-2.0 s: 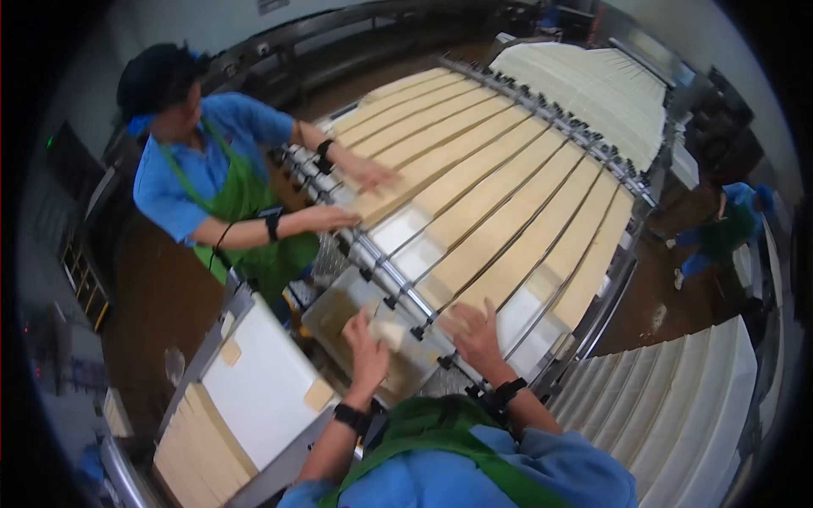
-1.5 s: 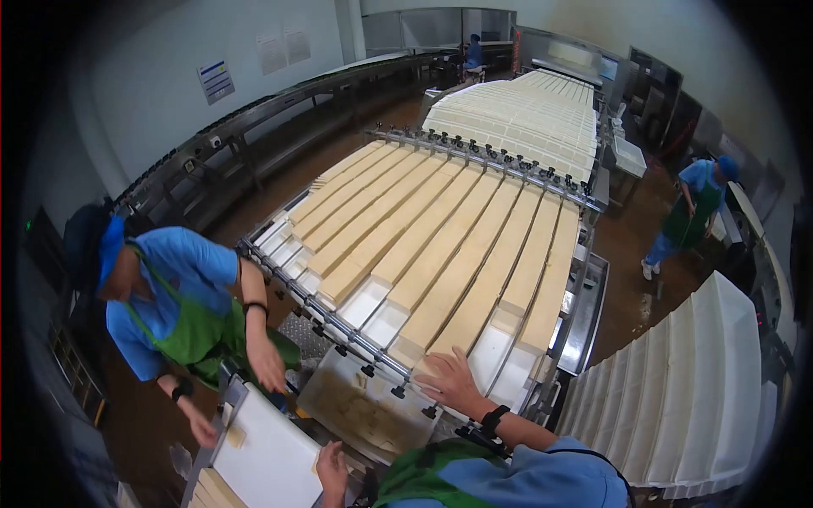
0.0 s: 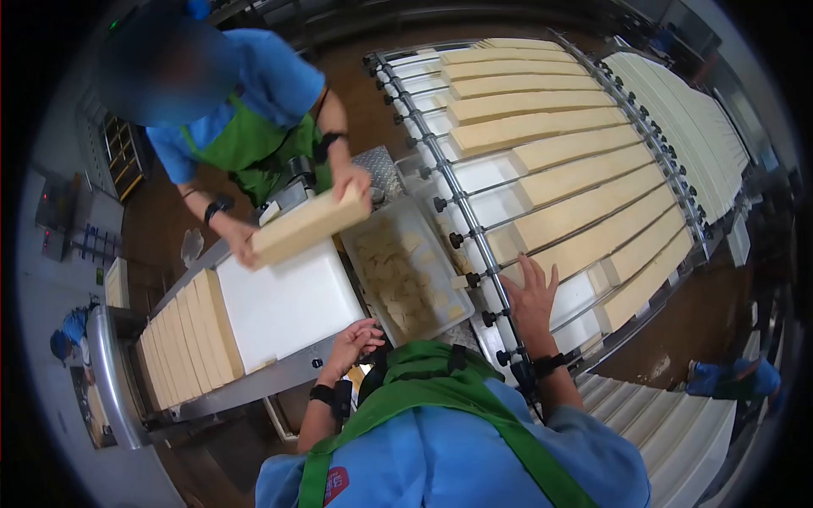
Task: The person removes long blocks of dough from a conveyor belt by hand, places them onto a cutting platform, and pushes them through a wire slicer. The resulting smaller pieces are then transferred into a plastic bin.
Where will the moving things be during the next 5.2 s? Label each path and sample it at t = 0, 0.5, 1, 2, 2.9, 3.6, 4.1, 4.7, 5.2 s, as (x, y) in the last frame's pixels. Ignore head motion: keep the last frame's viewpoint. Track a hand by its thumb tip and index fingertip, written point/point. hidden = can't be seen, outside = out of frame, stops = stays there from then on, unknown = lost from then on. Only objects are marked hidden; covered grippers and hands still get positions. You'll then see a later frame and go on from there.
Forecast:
long dough block: hidden (220, 322) (220, 322) (225, 322) (271, 293) (400, 274) (558, 305) (566, 305) (556, 293)
left hand: (368, 331)/(374, 322) (369, 338)/(372, 322) (247, 371)/(230, 379) (248, 359)/(223, 366) (266, 343)/(238, 327) (343, 306)/(323, 276) (523, 346)/(525, 309) (538, 323)/(534, 291) (496, 317)/(506, 284)
right hand: (511, 287)/(503, 278) (515, 284)/(515, 256) (338, 262)/(329, 247) (210, 282)/(209, 269) (279, 244)/(289, 228) (451, 252)/(473, 243) (602, 266)/(604, 273) (591, 284)/(611, 273) (529, 322)/(549, 292)

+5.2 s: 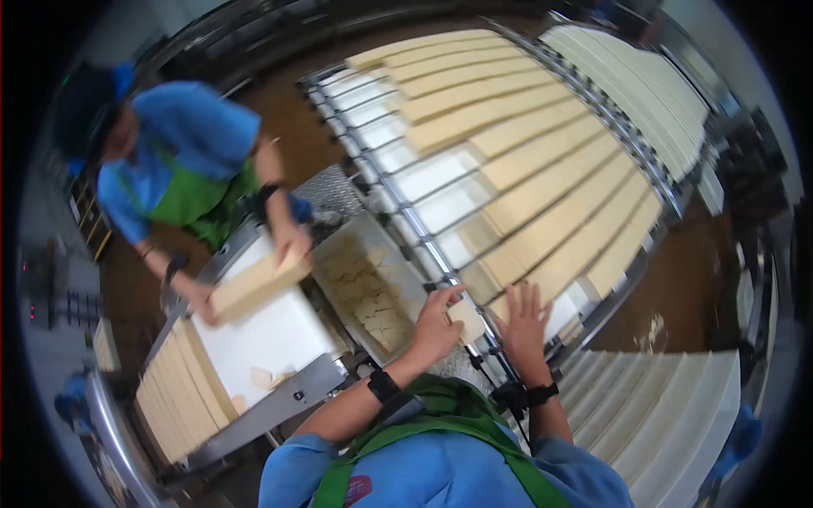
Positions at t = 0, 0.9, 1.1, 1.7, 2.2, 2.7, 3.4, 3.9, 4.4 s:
long dough block: (521, 286) hidden hidden hidden (549, 281) stops
long dough block: (208, 371) (181, 379) (186, 381) (205, 362) (247, 333) (495, 322) (546, 328) (541, 334) (552, 326)
small dough offcut: (466, 320) (198, 410) (198, 410) (198, 410) hidden hidden hidden hidden hidden
small dough offcut: hidden hidden hidden hidden hidden hidden hidden (509, 370) (389, 314)
left hand: (458, 324)/(461, 288) (229, 405)/(211, 414) (229, 405)/(209, 413) (231, 395)/(209, 395) (256, 374)/(231, 357) (445, 373)/(439, 324) (514, 356)/(510, 321) (503, 367)/(521, 321) (382, 316)/(372, 292)
right hand: (496, 320)/(511, 287) (191, 343)/(183, 328) (186, 337)/(181, 322) (208, 320)/(209, 300) (261, 304)/(273, 283) (565, 291)/(577, 285) (579, 312)/(594, 297) (524, 366)/(535, 335) (512, 367)/(504, 355)

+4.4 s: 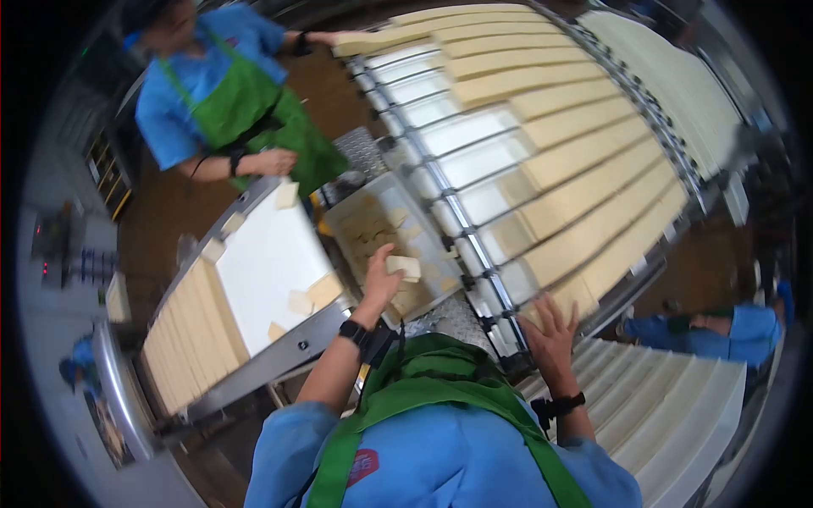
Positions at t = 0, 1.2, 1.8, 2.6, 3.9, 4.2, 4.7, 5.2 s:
long dough block: (568, 301) hidden hidden (593, 295) stops
long dough block: (225, 311) (198, 319) (203, 315) (306, 201) (467, 113) (452, 116) (479, 120) (479, 120)
small dough offcut: hidden hidden hidden hidden hidden (415, 144) (276, 267) hidden
left hand: (396, 269)/(389, 244) (240, 350)/(218, 356) (242, 344)/(219, 350) (298, 265)/(269, 245) (431, 131)/(404, 116) (413, 145)/(408, 132) (279, 260)/(266, 254) (253, 342)/(231, 347)
right hand: (523, 334)/(517, 320) (203, 278)/(198, 265) (212, 272)/(211, 256) (343, 177)/(361, 155) (470, 111)/(491, 95) (423, 143)/(430, 115) (352, 152)/(351, 128) (209, 267)/(203, 253)

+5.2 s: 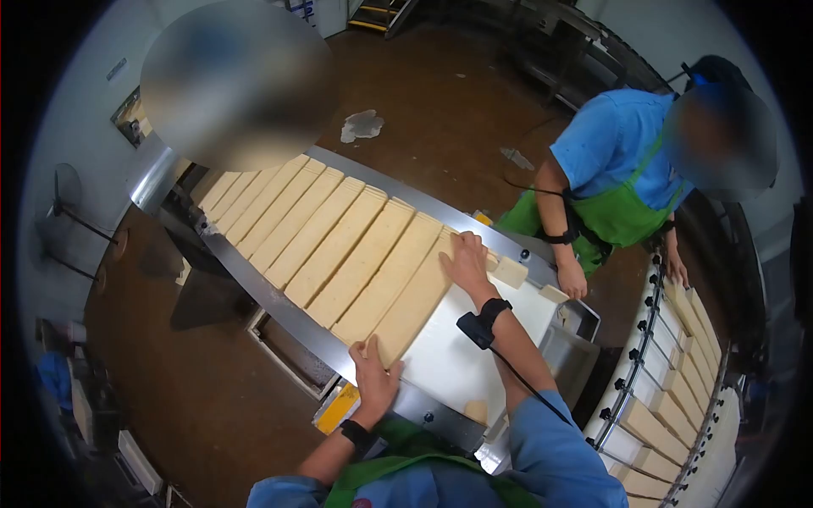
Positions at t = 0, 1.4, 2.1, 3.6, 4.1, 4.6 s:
long dough block: (414, 302) (578, 401) (637, 453) (641, 468) stops
long dough block: hidden hidden hidden (407, 297) (397, 292) (442, 312)
left hand: (398, 364)/(372, 337) (509, 398)/(523, 373) (622, 442)/(638, 423) (372, 357)/(344, 339) (386, 352)/(356, 324) (411, 354)/(391, 319)
right hand: (442, 255)/(452, 236) (605, 401)/(625, 400) (637, 450)/(645, 456) (537, 348)/(540, 332) (431, 246)/(442, 231) (484, 284)/(502, 274)

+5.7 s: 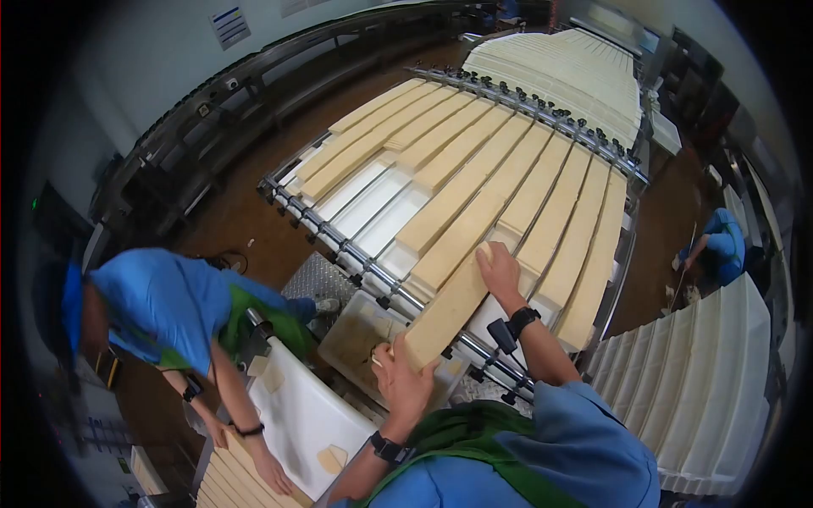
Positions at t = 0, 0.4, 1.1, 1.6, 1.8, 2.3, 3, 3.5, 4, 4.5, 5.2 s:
long dough block: (448, 309) (456, 300) (467, 281) (466, 284) (472, 276) (490, 258) stops
small dough offcut: hidden hidden (434, 315) (389, 352) (374, 386) hidden hidden hidden hidden hidden hidden
left hand: (430, 365)/(399, 336) (447, 344)/(419, 311) (424, 328)/(422, 296) (384, 361)/(370, 333) (371, 389)/(357, 373) (357, 448)/(329, 444) (376, 452)/(336, 440) (375, 453)/(335, 442) (372, 453)/(352, 440) (374, 451)/(360, 441) (339, 463)/(333, 458)
right hand: (475, 252)/(486, 244) (474, 252)/(491, 244) (442, 331)/(443, 302) (439, 332)/(427, 324) (435, 331)/(428, 320) (437, 324)/(430, 316) (438, 325)/(432, 315) (437, 326)/(432, 316) (437, 327)/(431, 317) (439, 321)/(429, 316) (446, 320)/(424, 303)

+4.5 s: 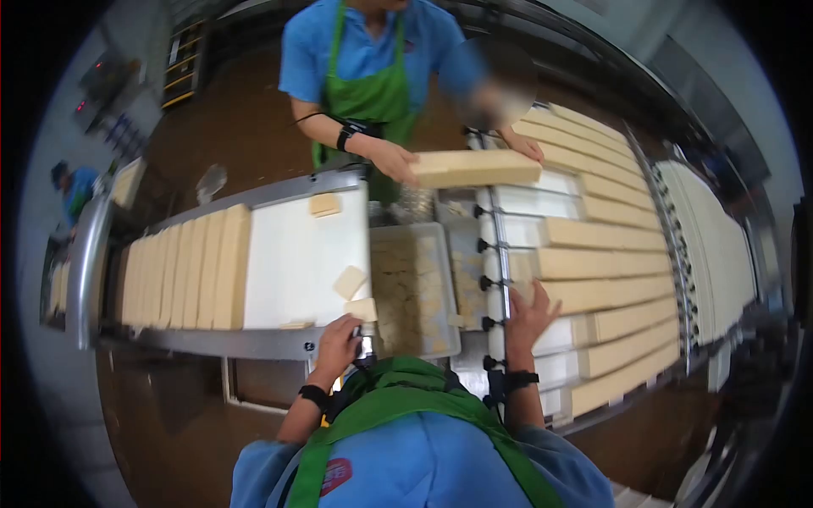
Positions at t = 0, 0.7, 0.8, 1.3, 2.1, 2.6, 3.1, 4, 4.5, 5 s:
long dough block: (234, 267) (234, 267) (234, 267) (257, 266) (317, 270) (364, 278) (524, 336) (548, 331) stops
left hand: (358, 341)/(359, 323) (326, 322)/(327, 313) (301, 324)/(294, 311) (248, 319)/(219, 313) (278, 309)/(252, 288) (322, 303)/(305, 271) (503, 365)/(512, 326) (529, 340)/(549, 318) (443, 305)/(449, 276) (406, 332)/(407, 320)
right hand: (514, 300)/(513, 290) (517, 304)/(518, 278) (510, 303)/(519, 275) (259, 238)/(256, 218) (307, 222)/(322, 202) (402, 262)/(434, 252) (589, 320)/(599, 323) (528, 349)/(551, 332) (518, 350)/(527, 331) (513, 349)/(520, 339)

